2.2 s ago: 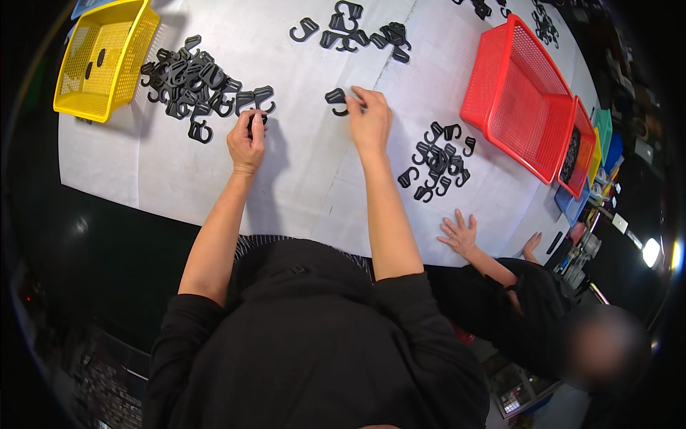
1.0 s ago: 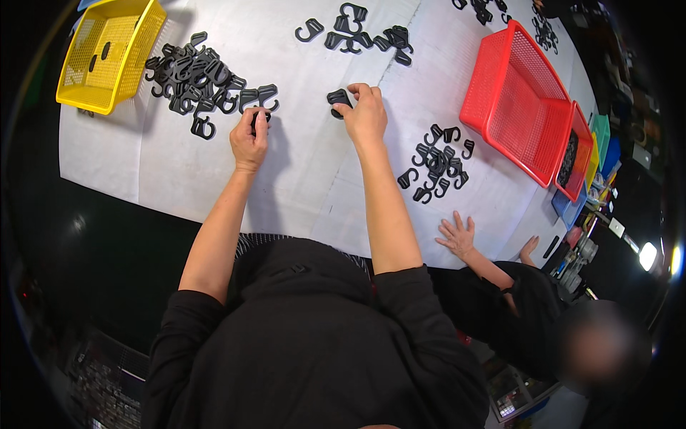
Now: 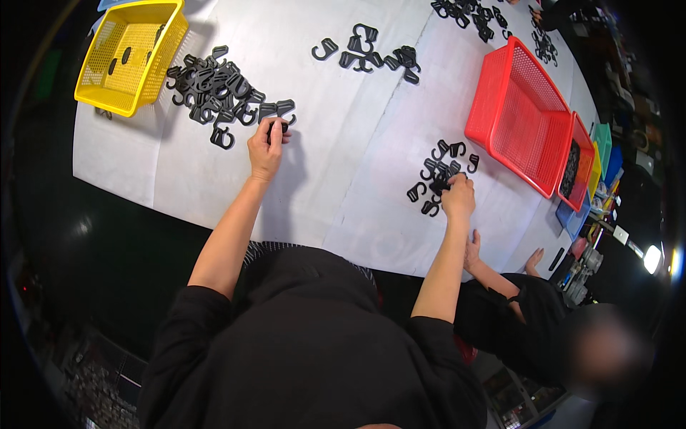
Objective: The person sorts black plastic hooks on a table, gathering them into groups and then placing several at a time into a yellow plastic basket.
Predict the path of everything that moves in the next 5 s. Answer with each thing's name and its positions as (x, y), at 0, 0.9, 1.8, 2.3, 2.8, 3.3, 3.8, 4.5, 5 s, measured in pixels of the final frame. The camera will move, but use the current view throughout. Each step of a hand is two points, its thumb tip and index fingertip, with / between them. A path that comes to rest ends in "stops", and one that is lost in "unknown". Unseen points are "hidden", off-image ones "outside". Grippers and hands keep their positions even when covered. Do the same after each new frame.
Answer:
small stack of black plastic hooks: (278, 128) (275, 120) (274, 119) (276, 119) (277, 120) (276, 119) (300, 124) (308, 143) (290, 133)
black plastic hook: (325, 49) (325, 49) (325, 49) (337, 79) (351, 112) (351, 112) (409, 154) hidden hidden
black plastic hook: (360, 45) (360, 45) (360, 45) (360, 45) (357, 44) (337, 87) (261, 85) stops
black plastic hook: (366, 33) (366, 33) (366, 33) (366, 33) (366, 33) (366, 33) (366, 33) (341, 56) (339, 86)
left hand: (282, 123)/(289, 125) (272, 112)/(281, 115) (273, 111)/(281, 113) (275, 113)/(282, 114) (276, 113)/(283, 114) (275, 112)/(282, 114) (297, 117)/(306, 118) (302, 134)/(312, 138) (291, 127)/(296, 129)
right hand: (443, 188)/(450, 177) (349, 89)/(358, 72) (333, 88)/(343, 79) (333, 94)/(334, 73) (355, 53)/(361, 37) (342, 81)/(343, 82) (404, 158)/(407, 150) (348, 59)/(338, 49) (407, 61)/(412, 58)

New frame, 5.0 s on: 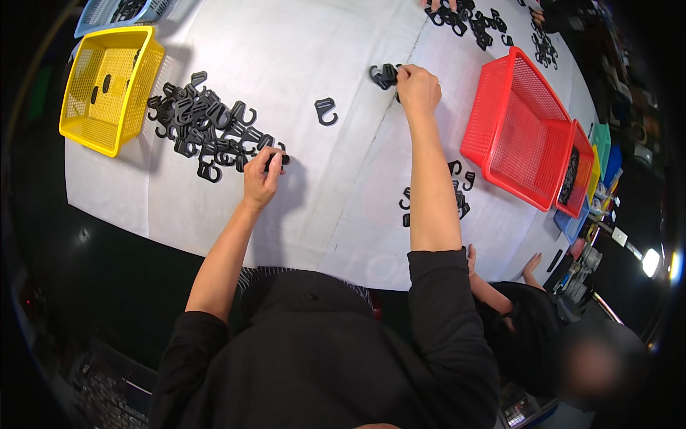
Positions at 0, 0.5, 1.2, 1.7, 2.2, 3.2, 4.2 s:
black plastic hook: (379, 77) (367, 84) (360, 93) (316, 123) stops
black plastic hook: hidden hidden hidden (388, 75) (370, 142) stops
black plastic hook: hidden hidden (406, 94) (406, 94) (406, 94) (399, 118) (319, 133)
right hand: (399, 75)/(405, 71) (380, 93)/(359, 72) (371, 103)/(358, 89) (387, 78)/(385, 66) (388, 113)/(393, 106) (400, 120)/(408, 109) (371, 87)/(373, 67)

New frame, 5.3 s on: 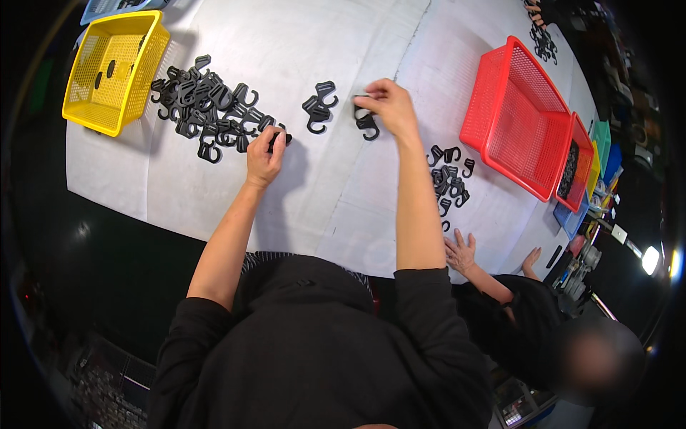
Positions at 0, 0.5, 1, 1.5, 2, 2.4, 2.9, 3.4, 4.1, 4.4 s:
large pile of black plastic hooks: (204, 107) (204, 107) (204, 107) (204, 107) (204, 107) (204, 107) (204, 107) (204, 107) (225, 111) (242, 94)
small pile of black plastic hooks: (448, 180) (448, 180) (448, 180) (448, 180) (440, 180) (426, 183) stops
small stack of black plastic hooks: (280, 140) (261, 136) (254, 113) hidden hidden hidden hidden hidden hidden hidden
black plastic hook: (326, 92) (266, 98) hidden hidden hidden hidden hidden hidden hidden hidden
black plastic hook: (368, 127) (368, 127) (372, 124) (471, 167) hidden hidden hidden hidden hidden hidden
left hand: (282, 134)/(283, 137) (253, 130)/(264, 130) (260, 120)/(255, 109) (383, 207)/(412, 161) (425, 174)/(444, 140) (426, 173)/(443, 152) (300, 185)/(305, 157) (245, 144)/(230, 118) (212, 89)/(199, 66) (249, 72)/(244, 48)
right hand: (354, 101)/(365, 92) (274, 103)/(282, 81) (356, 136)/(372, 128) (455, 167)/(470, 163) (445, 182)/(465, 178) (434, 175)/(450, 164) (380, 190)/(402, 174) (297, 173)/(319, 135) (244, 168)/(260, 117) (241, 143)/(259, 99)

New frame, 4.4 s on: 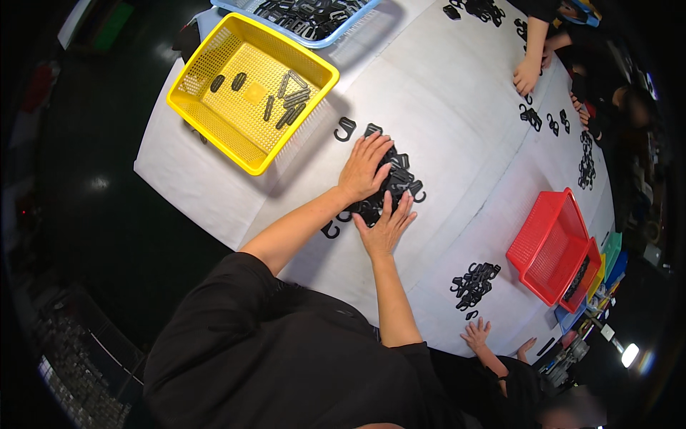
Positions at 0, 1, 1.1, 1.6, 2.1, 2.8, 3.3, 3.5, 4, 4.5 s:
large pile of black plastic hooks: (381, 184) (402, 168) stops
small bunch of black plastic pieces: (451, 12) (451, 12) (451, 12) (451, 12) (451, 12) (446, 16) (439, 12) (421, 10) (402, 14) (402, 14)
left hand: (389, 166)/(391, 143) (361, 209)/(355, 167) (361, 207)/(355, 165) (356, 195)/(352, 163) (441, 51)/(432, 28) (447, 16)/(453, 5) (441, 16)/(441, 12) (421, 11)/(422, 8) (408, 81)/(411, 65) (359, 221)/(353, 173)
right hand: (354, 216)/(389, 191) (382, 235)/(407, 219) (382, 234)/(407, 218) (384, 232)/(406, 217) (377, 236)/(395, 221) unknown

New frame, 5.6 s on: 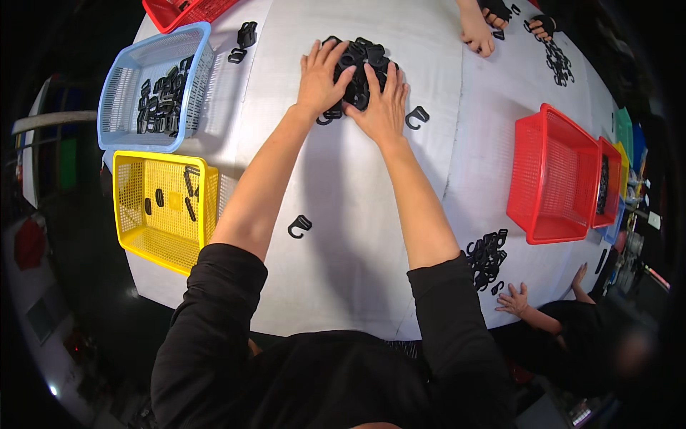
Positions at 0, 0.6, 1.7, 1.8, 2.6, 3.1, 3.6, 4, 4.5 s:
small pile of black plastic hooks: (486, 258) (486, 258) (486, 258) (486, 258) (480, 258) (471, 193) (488, 93) (496, 91) (496, 91)
black plastic hook: (497, 287) (497, 287) (497, 287) (497, 287) (497, 287) (497, 287) (497, 287) (497, 287) (451, 154)
left hand: (350, 72)/(341, 44) (348, 185)/(315, 144) (343, 111)/(328, 84) (344, 121)/(329, 94) (487, 257)/(497, 248) (470, 180)/(481, 172) (487, 80)/(490, 73) (440, 109)/(452, 88) (336, 213)/(337, 190)
right hand: (344, 109)/(367, 65) (385, 122)/(422, 108) (457, 230)/(486, 223) (465, 244)/(492, 239) (447, 269)/(489, 260) (436, 209)/(476, 190) (462, 105)/(495, 91) (446, 220)/(474, 193) (432, 175)/(450, 152)

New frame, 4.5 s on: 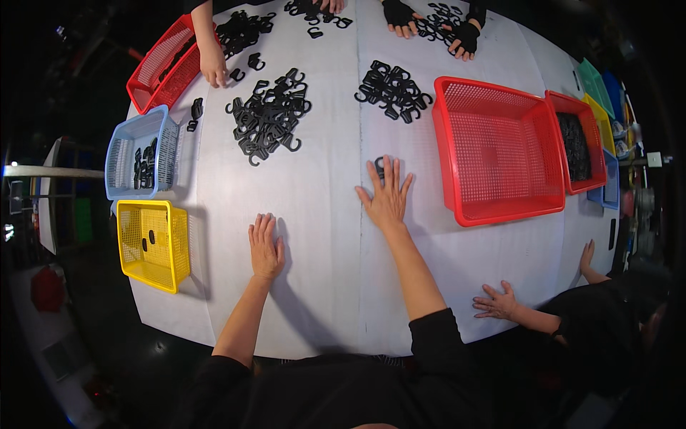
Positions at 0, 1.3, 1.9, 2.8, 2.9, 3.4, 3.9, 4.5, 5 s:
small bunch of black plastic pieces: (196, 112) (196, 112) (196, 112) (196, 112) (196, 112) (199, 106) (202, 103) (195, 111) (221, 116)
left hand: (277, 239)/(272, 219) (287, 241)/(282, 221) (286, 231)/(280, 213) (222, 138)/(210, 126) (224, 138)/(214, 128) (213, 107)/(199, 99) (218, 103)/(213, 97) (214, 105)/(208, 106) (221, 98)/(221, 106)
right hand: (359, 191)/(370, 164) (381, 103)/(375, 87) (304, 223)/(299, 201) (298, 241)/(306, 226) unknown

